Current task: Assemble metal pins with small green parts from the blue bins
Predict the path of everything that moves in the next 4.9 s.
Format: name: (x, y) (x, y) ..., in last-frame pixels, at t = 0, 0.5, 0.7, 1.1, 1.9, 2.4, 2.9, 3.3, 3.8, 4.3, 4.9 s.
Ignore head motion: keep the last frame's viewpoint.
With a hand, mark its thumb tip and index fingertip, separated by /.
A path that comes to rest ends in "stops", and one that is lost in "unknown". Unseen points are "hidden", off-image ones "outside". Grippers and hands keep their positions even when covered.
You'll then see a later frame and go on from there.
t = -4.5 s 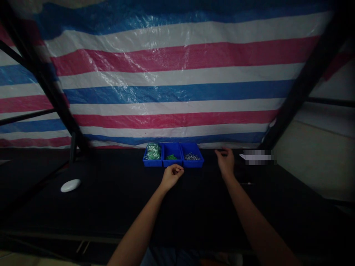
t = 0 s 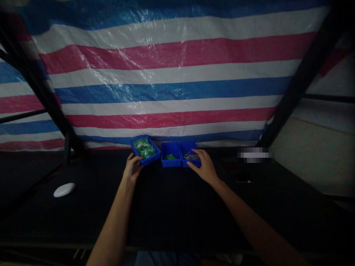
blue bin for packets: (145, 150) (147, 151) (152, 153) (156, 153) (156, 156) (156, 156) (158, 158) (160, 157) (152, 155) (156, 153) (164, 151)
blue bin of green parts: (171, 155) (172, 155) (177, 156) (180, 156) stops
blue bin of metal pins: (191, 154) (192, 152) (197, 152) (202, 153) stops
pile of green packets: (144, 148) (147, 150) (152, 151) (156, 152) (153, 158) (154, 162) (156, 167) (160, 171) (166, 179) (162, 184) (163, 184)
left hand: (141, 158)/(136, 152) (146, 159)/(136, 152) (152, 159)/(141, 152) (155, 162)/(144, 151) (151, 167)/(147, 151) (151, 168)/(147, 151) (152, 168)/(150, 153) (154, 166)/(153, 156) (145, 156)/(143, 154) (153, 158)/(146, 148) (158, 163)/(151, 149)
right hand: (191, 163)/(192, 151) (182, 167)/(180, 159) (185, 164)/(187, 160) (188, 163)/(190, 158) (156, 166)/(149, 145) (158, 169)/(150, 152) (158, 173)/(154, 161) (165, 178)/(158, 165) (171, 186)/(163, 173) (163, 184)/(160, 167) (162, 181)/(160, 166)

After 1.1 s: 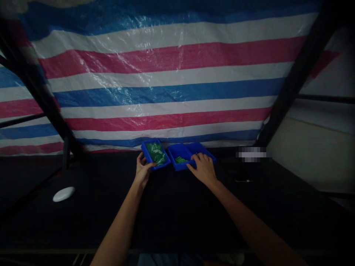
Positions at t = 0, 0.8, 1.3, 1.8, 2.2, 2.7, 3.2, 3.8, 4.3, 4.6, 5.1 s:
blue bin for packets: (156, 155) (156, 158) (156, 158) (158, 160) (160, 159) (152, 157) (156, 155) (164, 153) (142, 153) (149, 158) (160, 158)
pile of green packets: (156, 154) (154, 160) (154, 164) (156, 169) (161, 173) (167, 181) (163, 185) (164, 185) (162, 185) (169, 189) (169, 189)
left hand: (156, 163)/(144, 153) (152, 169)/(147, 153) (151, 170)/(147, 153) (152, 170)/(150, 155) (155, 168)/(153, 158) (145, 158)/(143, 156) (154, 160)/(146, 151) (158, 164)/(151, 150) (137, 159)/(130, 155) (143, 161)/(141, 156) (158, 161)/(149, 155)
right hand: (188, 164)/(190, 159) (157, 168)/(149, 147) (159, 171)/(150, 154) (158, 175)/(154, 163) (165, 180)/(159, 167) (172, 187)/(164, 174) (164, 185)/(161, 169) (163, 182)/(160, 167) (164, 191)/(160, 179) (187, 159)/(187, 152) (205, 164)/(208, 157)

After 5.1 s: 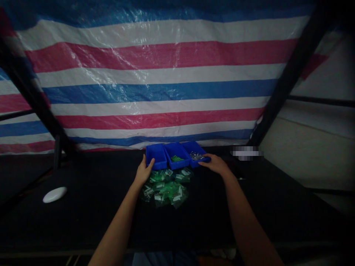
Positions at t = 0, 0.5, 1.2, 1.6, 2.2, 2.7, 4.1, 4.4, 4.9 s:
blue bin for packets: (156, 157) (156, 157) (152, 156) (151, 155) (151, 155) (150, 154) (154, 155) (158, 156) (157, 154)
blue bin of green parts: (176, 156) (176, 156) (172, 156) (170, 156) (170, 155) (169, 153) (172, 153) (176, 155) (177, 153)
blue bin of metal pins: (196, 154) (194, 153) (191, 155) (189, 155) (190, 156) (187, 153) (191, 152) (194, 153) (196, 153)
left hand: (154, 160)/(145, 154) (157, 163)/(145, 153) (149, 163)/(146, 160) (150, 161)/(147, 157) (150, 162)/(146, 159) (149, 160)/(144, 156) (151, 163)/(149, 163) (155, 165)/(152, 162) (153, 163)/(150, 157)
right hand: (200, 163)/(203, 156) (196, 160)/(200, 156) (197, 164)/(199, 161) (194, 162)/(195, 159) (196, 164)/(196, 162) (193, 160)/(193, 157) (195, 162)/(198, 164) (197, 158)/(200, 159) (191, 178)/(189, 170)

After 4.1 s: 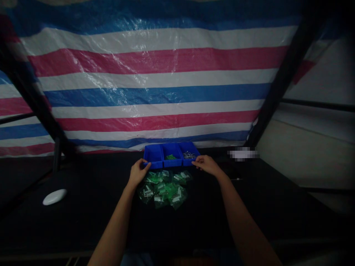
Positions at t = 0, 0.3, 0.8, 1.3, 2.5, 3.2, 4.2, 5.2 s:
small clear packet of parts: (183, 177) (183, 177) (183, 179) (181, 169) (168, 166) (167, 164) (168, 163) (154, 153)
left hand: (151, 165)/(148, 165) (154, 167)/(152, 164) (152, 165)/(149, 159) (156, 163)/(157, 161) (162, 165)/(163, 165) (161, 164)/(160, 160) (162, 166)/(162, 164) (154, 152)/(153, 151)
right hand: (194, 163)/(196, 166) (196, 160)/(199, 161) (189, 180)/(188, 172) (185, 168)/(187, 164) (176, 162)/(173, 165) (173, 165)/(173, 158) (174, 165)/(172, 163) (179, 175)/(181, 171)

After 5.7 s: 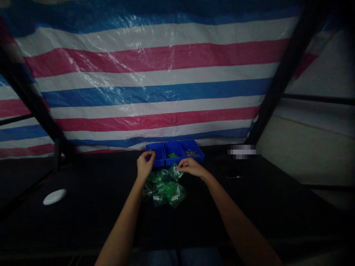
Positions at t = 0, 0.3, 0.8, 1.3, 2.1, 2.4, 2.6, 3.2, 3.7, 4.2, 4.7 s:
small clear packet of parts: (176, 171) (171, 161) (171, 161) (172, 159) (171, 156) (170, 158) (170, 158) (168, 157) (151, 151) stops
left hand: (155, 154)/(155, 152) (164, 159)/(165, 160) (167, 161)/(167, 162) (166, 161)/(168, 161) (165, 160)/(163, 153) (165, 160)/(165, 157) (164, 159)/(165, 157) (162, 159)/(162, 156) (149, 149)/(148, 148) unknown
right hand: (177, 170)/(179, 169) (175, 160)/(177, 161) (176, 158)/(175, 159) (180, 155)/(177, 158) (177, 159)/(176, 154) (176, 159)/(176, 157) (178, 158)/(176, 157) (177, 159)/(173, 156) (172, 171)/(174, 171) (169, 174)/(173, 169) (170, 175)/(172, 169)

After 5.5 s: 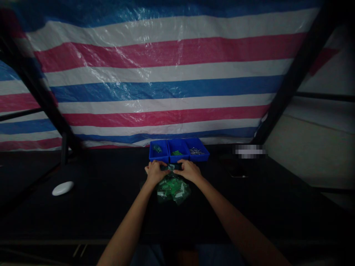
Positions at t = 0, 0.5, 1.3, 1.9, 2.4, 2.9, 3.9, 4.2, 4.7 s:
small clear packet of parts: (171, 169) (171, 167) (172, 160) (171, 157) (172, 158) (171, 159) (159, 145) (157, 148) (158, 149)
left hand: (169, 171)/(166, 166) (168, 166)/(166, 160) (167, 159)/(167, 159) (165, 156)/(166, 160) (166, 159)/(164, 156) (167, 160)/(166, 158) (156, 146)/(155, 145) (157, 147)/(157, 146) (153, 145)/(151, 143)
right hand: (175, 172)/(177, 164) (174, 169)/(177, 163) (176, 160)/(176, 161) (179, 154)/(176, 158) (178, 158)/(179, 154) (178, 159)/(177, 158) (175, 164)/(173, 162) (172, 169)/(170, 168) (168, 173)/(172, 166)

